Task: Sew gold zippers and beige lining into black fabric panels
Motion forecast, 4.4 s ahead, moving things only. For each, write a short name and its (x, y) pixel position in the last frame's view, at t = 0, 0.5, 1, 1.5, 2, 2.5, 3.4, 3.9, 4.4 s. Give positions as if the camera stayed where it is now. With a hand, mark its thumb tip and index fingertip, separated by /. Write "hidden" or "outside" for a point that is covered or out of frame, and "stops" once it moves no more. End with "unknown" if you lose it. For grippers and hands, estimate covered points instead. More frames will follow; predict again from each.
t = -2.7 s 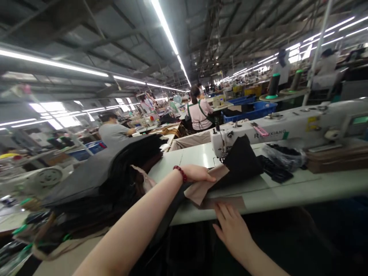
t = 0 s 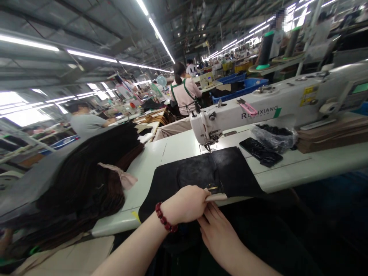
black fabric panel with gold zipper and beige lining: (200, 184) (187, 196) (201, 193) (200, 189) (197, 188) (197, 187) (200, 185) stops
left hand: (208, 200)/(209, 200) (231, 234)/(209, 201) (226, 226)/(211, 200) (241, 228)/(235, 216) (234, 238)/(233, 218) (186, 217)/(199, 202) (217, 195)/(218, 184) (215, 191)/(218, 185) (215, 194)/(219, 184)

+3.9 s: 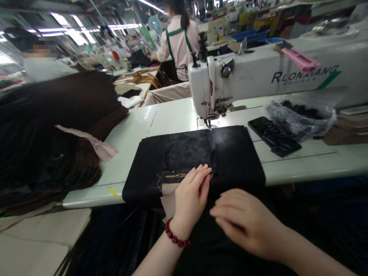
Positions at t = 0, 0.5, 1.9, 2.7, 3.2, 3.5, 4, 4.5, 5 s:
left hand: (208, 179)/(213, 171) (208, 182)/(215, 171) (210, 190)/(216, 173) (205, 191)/(210, 174) (174, 175)/(178, 153) unknown
right hand: (222, 222)/(209, 215) (222, 191)/(216, 178) (232, 179)/(217, 172) (232, 187)/(214, 180) stops

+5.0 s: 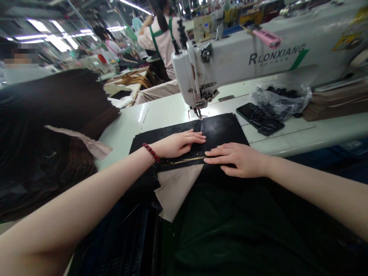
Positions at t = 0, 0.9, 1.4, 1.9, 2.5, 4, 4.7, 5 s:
black fabric panel with gold zipper and beige lining: (187, 156) (188, 156) (187, 158) (185, 156) (187, 156) (184, 149) (184, 135) (183, 129)
left hand: (192, 145)/(207, 143) (206, 146)/(204, 134) (193, 155)/(208, 152) (192, 155)/(207, 151) unknown
right hand: (224, 168)/(207, 162) (224, 168)/(206, 162) (224, 168)/(207, 163) (224, 168)/(206, 162) (225, 167)/(207, 161) (218, 154)/(203, 151) (213, 138)/(200, 136) (211, 130)/(198, 129)

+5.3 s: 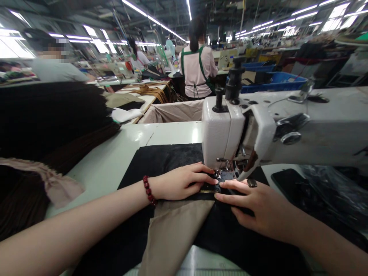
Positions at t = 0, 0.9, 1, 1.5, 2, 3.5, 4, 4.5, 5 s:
black fabric panel with gold zipper and beige lining: (194, 190) (200, 198) (199, 198) (202, 198) (202, 197) (199, 196) (197, 193) (197, 189) (197, 186)
left hand: (203, 185)/(218, 185) (206, 210)/(221, 197) (205, 209)/(221, 195) (206, 201)/(224, 192) (207, 209)/(225, 194) (205, 215)/(221, 198) (205, 209)/(222, 196) (204, 205)/(221, 192) (203, 202)/(221, 190)
right hand: (237, 207)/(218, 198) (239, 200)/(227, 191) (237, 200)/(226, 191) (236, 206)/(223, 195) unknown

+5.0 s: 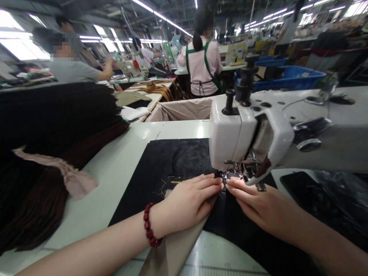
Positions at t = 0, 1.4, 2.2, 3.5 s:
black fabric panel with gold zipper and beige lining: (202, 186) (204, 177) (203, 174) (209, 206)
left hand: (209, 201)/(227, 191) (208, 190)/(222, 185) (209, 186)/(224, 181) (220, 227)/(206, 198)
right hand: (241, 198)/(226, 191) (241, 193)/(225, 182) (243, 190)/(228, 181) (309, 214)/(293, 199)

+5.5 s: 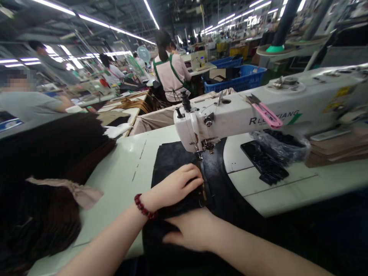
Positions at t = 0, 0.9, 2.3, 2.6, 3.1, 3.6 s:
black fabric panel with gold zipper and beige lining: (197, 196) (195, 191) (199, 189) stops
left hand: (202, 185)/(202, 184) (195, 178)/(200, 174) (195, 178)/(207, 173) (195, 178)/(203, 173) (194, 170)/(201, 163) (198, 175)/(203, 165)

